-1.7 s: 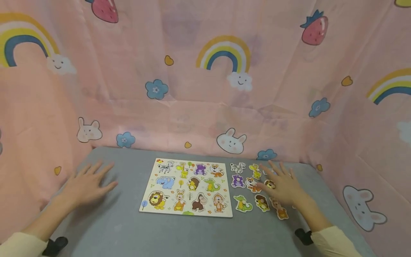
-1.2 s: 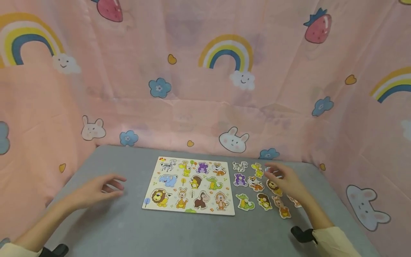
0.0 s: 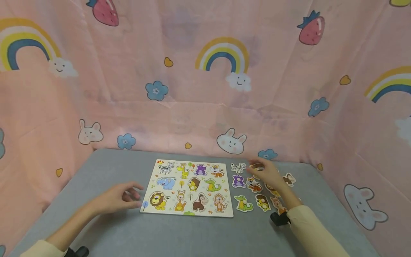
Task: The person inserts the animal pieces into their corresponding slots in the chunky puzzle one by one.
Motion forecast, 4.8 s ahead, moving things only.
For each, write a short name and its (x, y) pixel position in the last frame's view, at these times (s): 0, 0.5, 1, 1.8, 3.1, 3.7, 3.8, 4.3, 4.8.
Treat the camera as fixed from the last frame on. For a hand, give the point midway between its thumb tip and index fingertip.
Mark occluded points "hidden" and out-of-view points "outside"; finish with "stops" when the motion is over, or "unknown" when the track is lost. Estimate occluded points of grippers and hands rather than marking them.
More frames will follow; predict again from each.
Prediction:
right hand: (252, 165) (246, 162) (243, 162) (242, 163) stops

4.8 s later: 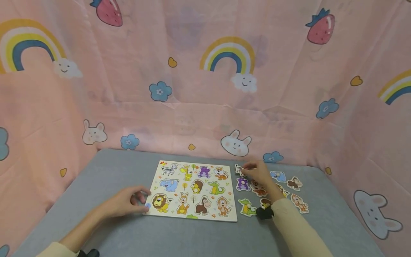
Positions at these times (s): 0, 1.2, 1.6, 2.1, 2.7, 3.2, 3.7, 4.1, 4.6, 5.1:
black-and-white zebra puzzle piece: (240, 170) (235, 174) (227, 173) (216, 172) (202, 171) (193, 171) (187, 170) (180, 169) (172, 170) (169, 170)
right hand: (247, 168) (240, 173) (233, 172) (223, 171) (209, 169) (201, 169) (194, 168) (188, 167) (180, 167) (176, 167)

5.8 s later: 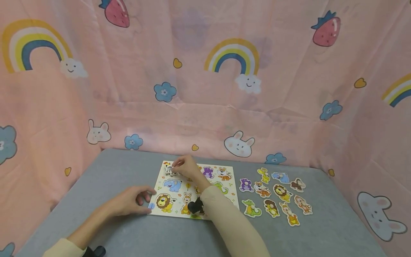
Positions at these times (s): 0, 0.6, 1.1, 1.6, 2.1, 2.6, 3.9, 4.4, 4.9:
right hand: (178, 167) (179, 168) (179, 169) (178, 169) (181, 165) (189, 162) (229, 166) (245, 169) (262, 173)

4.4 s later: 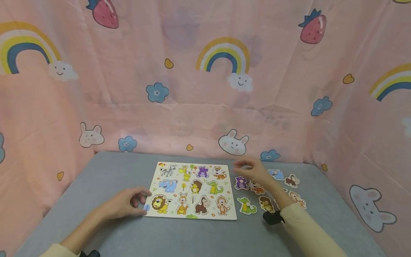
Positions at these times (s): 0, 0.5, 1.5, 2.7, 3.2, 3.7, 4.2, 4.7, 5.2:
yellow giraffe puzzle piece: (258, 172) (258, 172) (258, 172) (258, 173) (259, 172) (258, 172) (259, 171) (256, 169) (249, 171)
right hand: (240, 167) (256, 170) (266, 171) (264, 170) (263, 171) (264, 171) (264, 169) (261, 167) (255, 169)

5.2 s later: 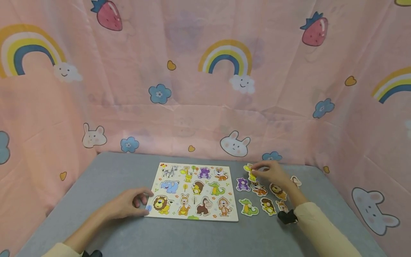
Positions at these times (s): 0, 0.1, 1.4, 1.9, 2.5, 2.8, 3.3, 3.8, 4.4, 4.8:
yellow giraffe puzzle piece: (250, 172) (248, 173) (225, 174) (215, 175) (201, 173) (195, 173) (190, 174) (189, 173) stops
right hand: (256, 170) (254, 171) (231, 172) (221, 172) (208, 171) (202, 171) (197, 171) (196, 169) (194, 172) (193, 172)

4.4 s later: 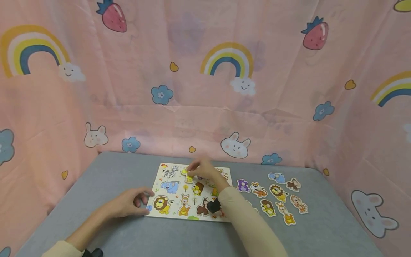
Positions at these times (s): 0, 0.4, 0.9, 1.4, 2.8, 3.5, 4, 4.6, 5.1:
right hand: (194, 172) (193, 173) (193, 173) (195, 170) (222, 170) (244, 170) (261, 171) (278, 171) (283, 173)

